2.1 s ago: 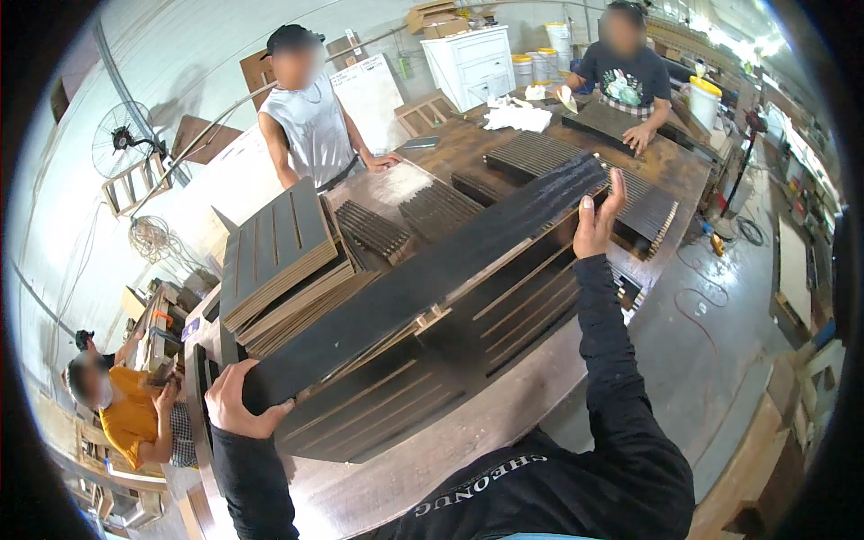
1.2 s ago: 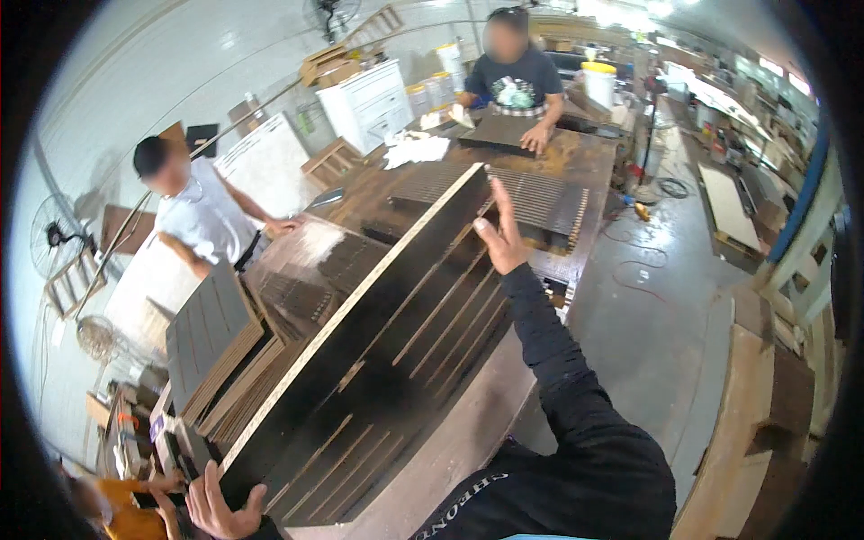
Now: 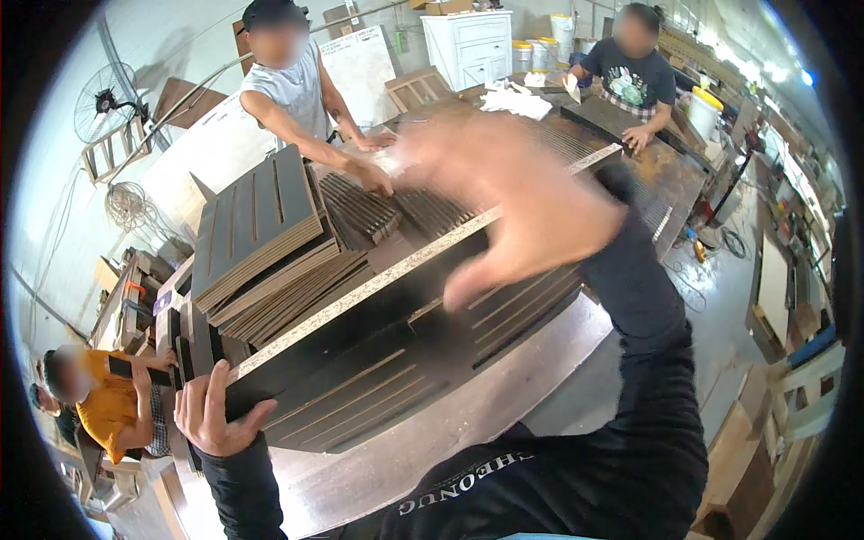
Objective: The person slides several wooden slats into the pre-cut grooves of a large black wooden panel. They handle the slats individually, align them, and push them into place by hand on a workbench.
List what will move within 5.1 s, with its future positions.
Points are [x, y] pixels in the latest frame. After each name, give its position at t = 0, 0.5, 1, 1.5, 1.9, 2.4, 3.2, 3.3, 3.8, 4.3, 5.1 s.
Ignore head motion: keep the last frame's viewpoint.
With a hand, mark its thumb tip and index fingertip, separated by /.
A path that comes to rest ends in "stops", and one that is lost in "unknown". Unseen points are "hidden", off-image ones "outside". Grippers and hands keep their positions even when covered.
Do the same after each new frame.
long black wooden slat: [402, 294] [405, 293] [405, 299] [428, 279] [415, 289] [379, 295] [373, 299] [404, 296] [398, 317] [390, 348] [445, 309]
left hand: [273, 398]/[220, 360] [287, 390]/[232, 365] [290, 400]/[235, 381] [289, 392]/[232, 375] [294, 386]/[240, 369] [288, 379]/[241, 351] [275, 371]/[237, 335] [274, 382]/[230, 353] [280, 405]/[224, 371] [289, 430]/[245, 393] [331, 401]/[271, 391]
right hand: [457, 280]/[409, 158] [462, 292]/[449, 247] [465, 296]/[445, 255] [495, 24]/[492, 18] [499, 165]/[516, 174] [408, 313]/[404, 264] [399, 317]/[393, 268] [379, 288]/[386, 251] [419, 332]/[397, 286] [479, 321]/[456, 286] [520, 299]/[562, 236]

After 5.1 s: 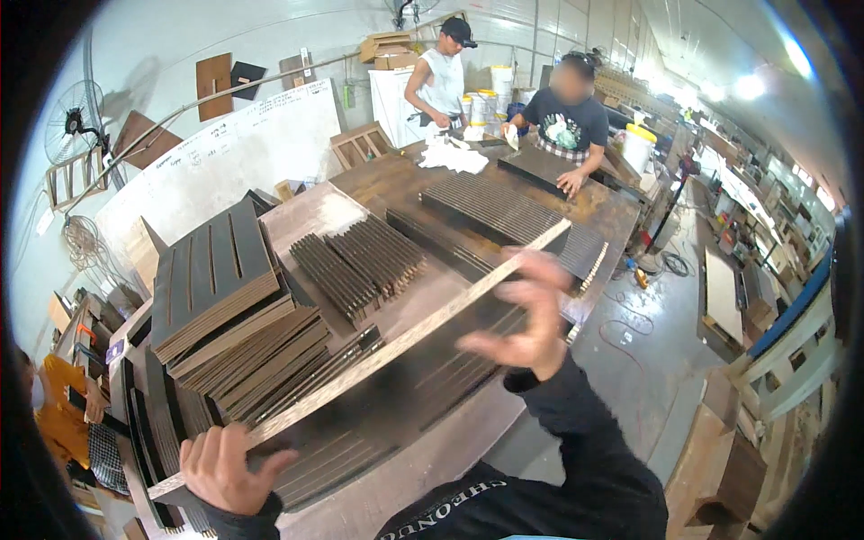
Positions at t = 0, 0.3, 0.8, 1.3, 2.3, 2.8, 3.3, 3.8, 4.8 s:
long black wooden slat: [398, 358] [371, 375] [336, 401] [322, 400] [349, 393] [340, 408] [369, 397] [379, 409] [451, 385]
large black slotted panel: [391, 405] [378, 421] [369, 437] [351, 445] [382, 435] [378, 440] [384, 435] [388, 436] [457, 424]
left hand: [299, 452]/[239, 444] [271, 453]/[214, 455] [346, 419]/[289, 421] [330, 419]/[272, 409] unknown
right hand: [468, 342]/[501, 281] [505, 335]/[517, 315] [552, 296]/[553, 274] [510, 329]/[513, 307] [559, 280]/[546, 269] [562, 280]/[551, 272] [541, 318]/[538, 314] [516, 344]/[525, 321] [598, 350]/[601, 338]

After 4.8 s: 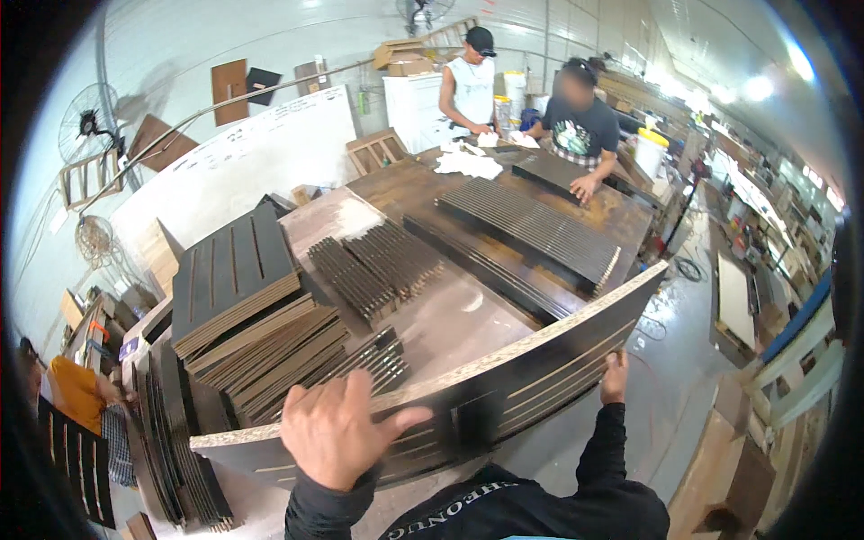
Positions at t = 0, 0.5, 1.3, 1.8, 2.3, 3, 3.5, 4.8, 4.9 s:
long black wooden slat: [466, 385] [509, 374] [211, 255] [136, 413] [152, 402] [157, 405] [156, 407] [161, 437] [164, 435]
large black slotted panel: [470, 425] [523, 409] [445, 247] [259, 308] [261, 321] [262, 327] [262, 329] [258, 368] [268, 363]
left hand: [428, 412]/[359, 402] [501, 391]/[481, 333] [225, 313]/[190, 261] [180, 418]/[165, 405] [202, 418]/[194, 412] [210, 423]/[200, 419] [212, 423]/[203, 416] [226, 471]/[208, 463] [216, 463]/[200, 448]
right hand: [609, 354]/[612, 342] [575, 421]/[549, 406] [570, 296]/[541, 276] [407, 264]/[413, 228] [380, 269]/[386, 235] [372, 273]/[376, 242] [372, 274]/[375, 248] [356, 310]/[385, 263] [360, 308]/[364, 257]

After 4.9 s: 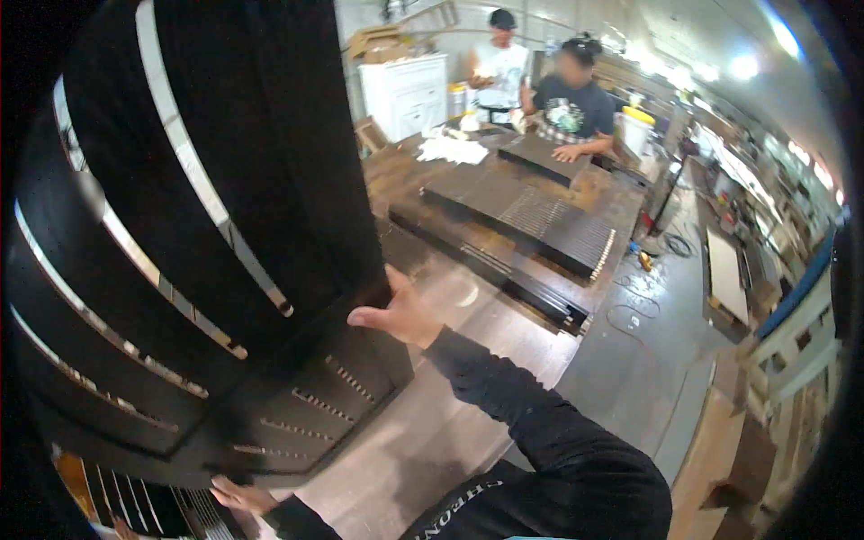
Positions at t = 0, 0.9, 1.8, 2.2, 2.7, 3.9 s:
large black slotted panel: [257, 385] [249, 378] [242, 426] [277, 406] [315, 401] [282, 419]
left hand: [217, 489]/[200, 473] [171, 445]/[147, 430] [202, 481]/[180, 473] [223, 480]/[195, 470] [231, 485]/[212, 483] [244, 505]/[224, 491]
right hand: [349, 322]/[349, 264] [353, 312]/[352, 246] [386, 373]/[393, 315] [409, 360]/[417, 308] [421, 351]/[420, 312] [425, 360]/[424, 325]

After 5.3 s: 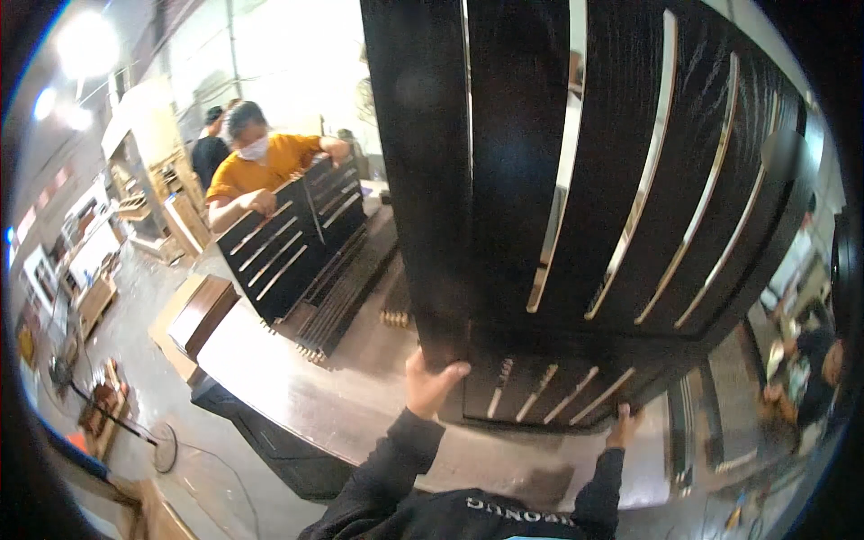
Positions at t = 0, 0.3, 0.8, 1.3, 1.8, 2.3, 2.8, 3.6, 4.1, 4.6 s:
long black wooden slat: [439, 317] [424, 332] [454, 433] [527, 421] [501, 437] [508, 480] [537, 511] [716, 378] [656, 298] [643, 283]
large black slotted panel: [574, 337] [550, 304] [479, 361] [532, 386] [535, 397] [540, 428] [601, 470] [693, 296] [516, 269] [521, 260]
left hand: [466, 365]/[458, 347] [470, 372]/[460, 356] [507, 443]/[511, 448] [439, 383]/[435, 350] [420, 326]/[400, 302] [541, 360]/[533, 336] [664, 422]/[653, 381] [554, 236]/[527, 175] [422, 300]/[407, 278] [432, 295]/[416, 275]
right hand: [630, 402]/[642, 394] [672, 363]/[697, 342] [646, 372]/[680, 341] [622, 385]/[657, 352] [625, 452]/[651, 444] [621, 516]/[647, 513] [587, 539]/[584, 512] [666, 388]/[676, 370] [620, 330]/[637, 302] [607, 315]/[620, 299]

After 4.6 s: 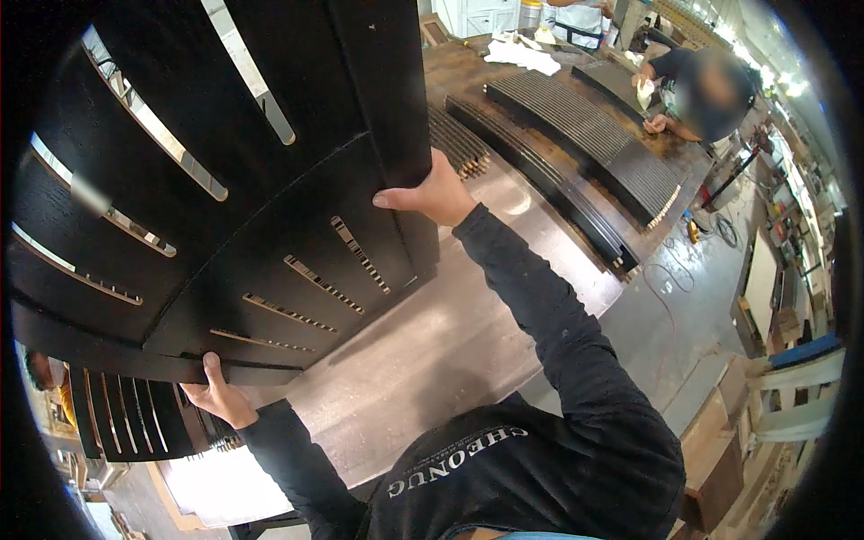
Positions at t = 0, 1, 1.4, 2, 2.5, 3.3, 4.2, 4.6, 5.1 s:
long black wooden slat: [398, 124] [395, 127] [399, 127] [404, 128] [413, 128] [437, 110] [414, 105] [430, 100] [442, 106]
large black slotted panel: [232, 240] [232, 240] [236, 241] [237, 241] [244, 242] [272, 214] [261, 218] [272, 210] [282, 228]
left hand: [208, 353]/[186, 346] [203, 354]/[181, 347] [204, 355]/[183, 348] [206, 356]/[181, 348] [208, 360]/[185, 352] [210, 334]/[184, 326] [217, 340]/[206, 338] [188, 396]/[193, 358] [192, 378]/[194, 344]
right hand: [377, 201]/[382, 165] [373, 207]/[374, 155] [376, 206]/[377, 158] [380, 207]/[380, 158] [385, 204]/[386, 163] [407, 191]/[407, 161] [395, 188]/[395, 160] [398, 184]/[400, 156] [409, 192]/[410, 166]

